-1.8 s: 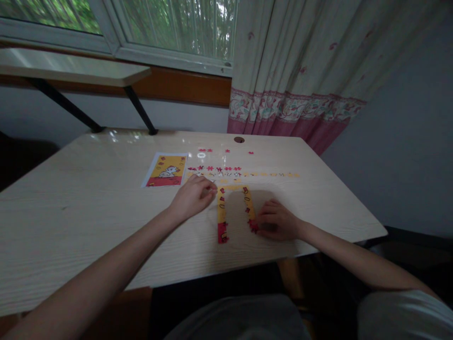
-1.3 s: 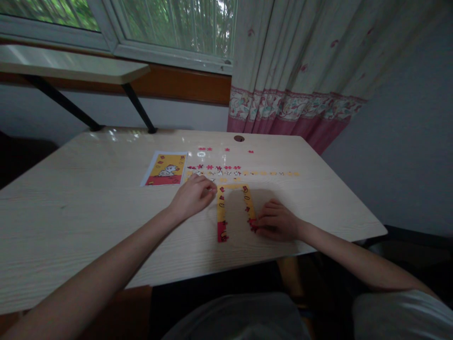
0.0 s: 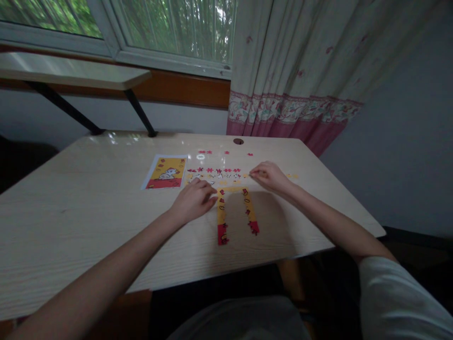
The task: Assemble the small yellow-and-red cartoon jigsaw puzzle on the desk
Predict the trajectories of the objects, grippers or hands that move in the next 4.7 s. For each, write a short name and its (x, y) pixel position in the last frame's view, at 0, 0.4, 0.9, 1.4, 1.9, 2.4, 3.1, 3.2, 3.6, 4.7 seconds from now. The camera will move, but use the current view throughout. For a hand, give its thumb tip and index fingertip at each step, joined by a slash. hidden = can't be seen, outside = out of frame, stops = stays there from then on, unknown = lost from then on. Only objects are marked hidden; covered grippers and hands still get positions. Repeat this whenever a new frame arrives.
red corner puzzle piece: (250, 155) (251, 155) (251, 157) (250, 185) (256, 236) stops
right hand: (252, 175)/(250, 175) (252, 156)/(251, 155) (252, 158)/(253, 157) (252, 185)/(254, 185) (258, 239)/(260, 237) (257, 238)/(260, 236) (259, 226)/(262, 224) (257, 228)/(264, 226) (256, 228)/(258, 227) (257, 231)/(253, 226)

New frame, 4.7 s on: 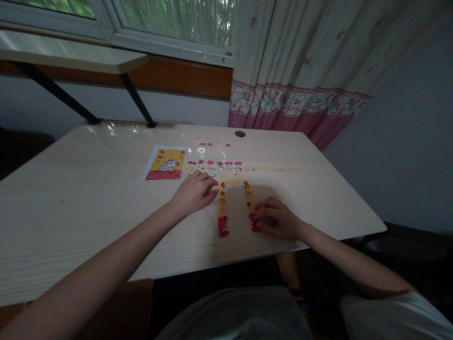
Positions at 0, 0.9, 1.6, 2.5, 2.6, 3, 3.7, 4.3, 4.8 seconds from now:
red edge puzzle piece: (228, 145) (228, 145) (228, 145) (228, 146) (229, 146) (232, 147) (235, 152) (234, 197) (233, 191)
left hand: (216, 190)/(217, 186) (220, 194)/(221, 185) (222, 199)/(222, 184) (218, 191)/(219, 185) (218, 191)/(219, 184) (219, 191)/(219, 185) (219, 191)/(221, 185) (231, 199)/(232, 201) (231, 191)/(229, 197)
right hand: (258, 224)/(254, 220) (249, 198)/(243, 186) (248, 202)/(243, 185) (231, 149)/(228, 147) unknown

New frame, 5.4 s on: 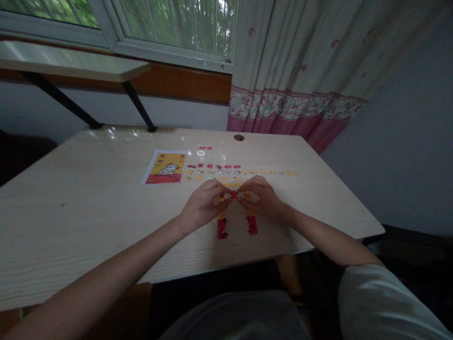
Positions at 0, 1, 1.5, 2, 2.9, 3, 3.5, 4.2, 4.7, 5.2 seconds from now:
red edge puzzle piece: (234, 195) (246, 231) stops
red edge puzzle piece: (210, 148) (210, 148) (210, 148) (210, 148) (209, 148) (209, 149) (238, 157) stops
red edge puzzle piece: (202, 148) (202, 148) (202, 148) (202, 148) (202, 148) (202, 147) (231, 155) stops
left hand: (230, 199)/(232, 195) (243, 233)/(243, 231) (245, 232)/(241, 233) (244, 232)/(242, 232) (215, 191)/(212, 195) stops
right hand: (239, 199)/(240, 193) (254, 232)/(252, 230) (256, 233)/(252, 232) (257, 242)/(251, 238) (210, 150)/(203, 147) (209, 150)/(202, 147) (237, 158)/(231, 156) (243, 160)/(242, 159) stops

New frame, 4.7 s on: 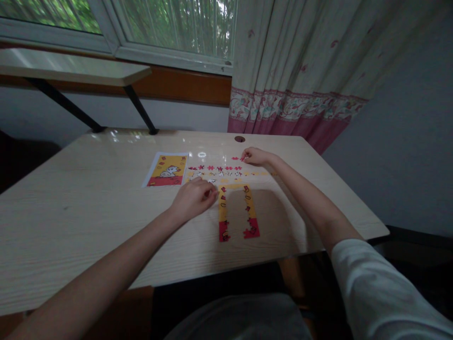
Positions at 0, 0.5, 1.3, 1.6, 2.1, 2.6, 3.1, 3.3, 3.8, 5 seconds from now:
red edge puzzle piece: (243, 160) (242, 158) (241, 199) (236, 204) (236, 197) (234, 228) (233, 236) stops
left hand: (216, 192)/(212, 197) (216, 192)/(213, 197) (232, 205)/(232, 207) (233, 206)/(230, 209) (233, 200)/(230, 205) (221, 223)/(227, 193) (222, 233)/(227, 196) stops
right hand: (246, 162)/(242, 160) (244, 162)/(242, 161) (243, 197)/(244, 195) (236, 204)/(239, 202) (238, 203)/(237, 198) (239, 232)/(239, 228) (237, 242)/(236, 235) (236, 243)/(233, 236) (235, 241)/(232, 239) (235, 161)/(236, 159)

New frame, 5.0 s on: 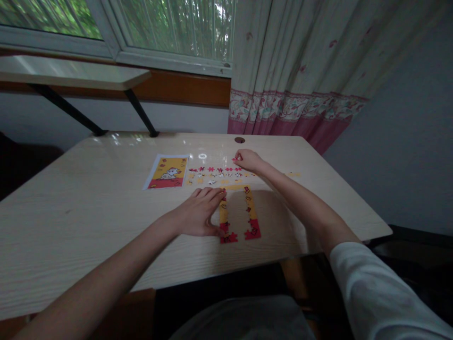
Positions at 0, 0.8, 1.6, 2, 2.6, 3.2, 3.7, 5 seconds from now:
red edge puzzle piece: (235, 160) (236, 161) (241, 190) (238, 234) (239, 236) stops
left hand: (223, 234)/(227, 195) (224, 234)/(228, 194) (223, 233)/(227, 194) (224, 232)/(226, 195) (225, 233)/(227, 194) (222, 237)/(230, 230) (225, 247)/(233, 244) (226, 248)/(235, 241)
right hand: (236, 162)/(236, 160) (238, 165)/(237, 166) (242, 190)/(242, 191) (242, 235)/(240, 235) (242, 236)/(240, 238) (256, 241)/(250, 234) (254, 242)/(246, 241) (258, 238)/(252, 236)

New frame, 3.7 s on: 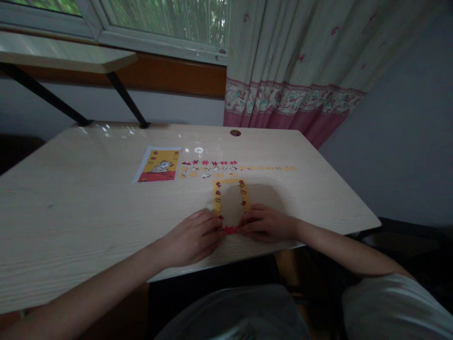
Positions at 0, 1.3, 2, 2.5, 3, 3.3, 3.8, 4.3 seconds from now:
left hand: (217, 241)/(226, 238) (219, 242)/(229, 235) (217, 213)/(220, 191) (217, 213)/(220, 191) (163, 167)/(162, 162) (150, 168)/(147, 162) (151, 170)/(147, 163) (154, 169)/(153, 157)
right hand: (248, 236)/(240, 235) (251, 232)/(246, 230) (244, 205)/(236, 183) (247, 212)/(238, 185) (247, 211)/(238, 186) (248, 207)/(238, 186) (248, 204)/(238, 187) (248, 201)/(237, 187)

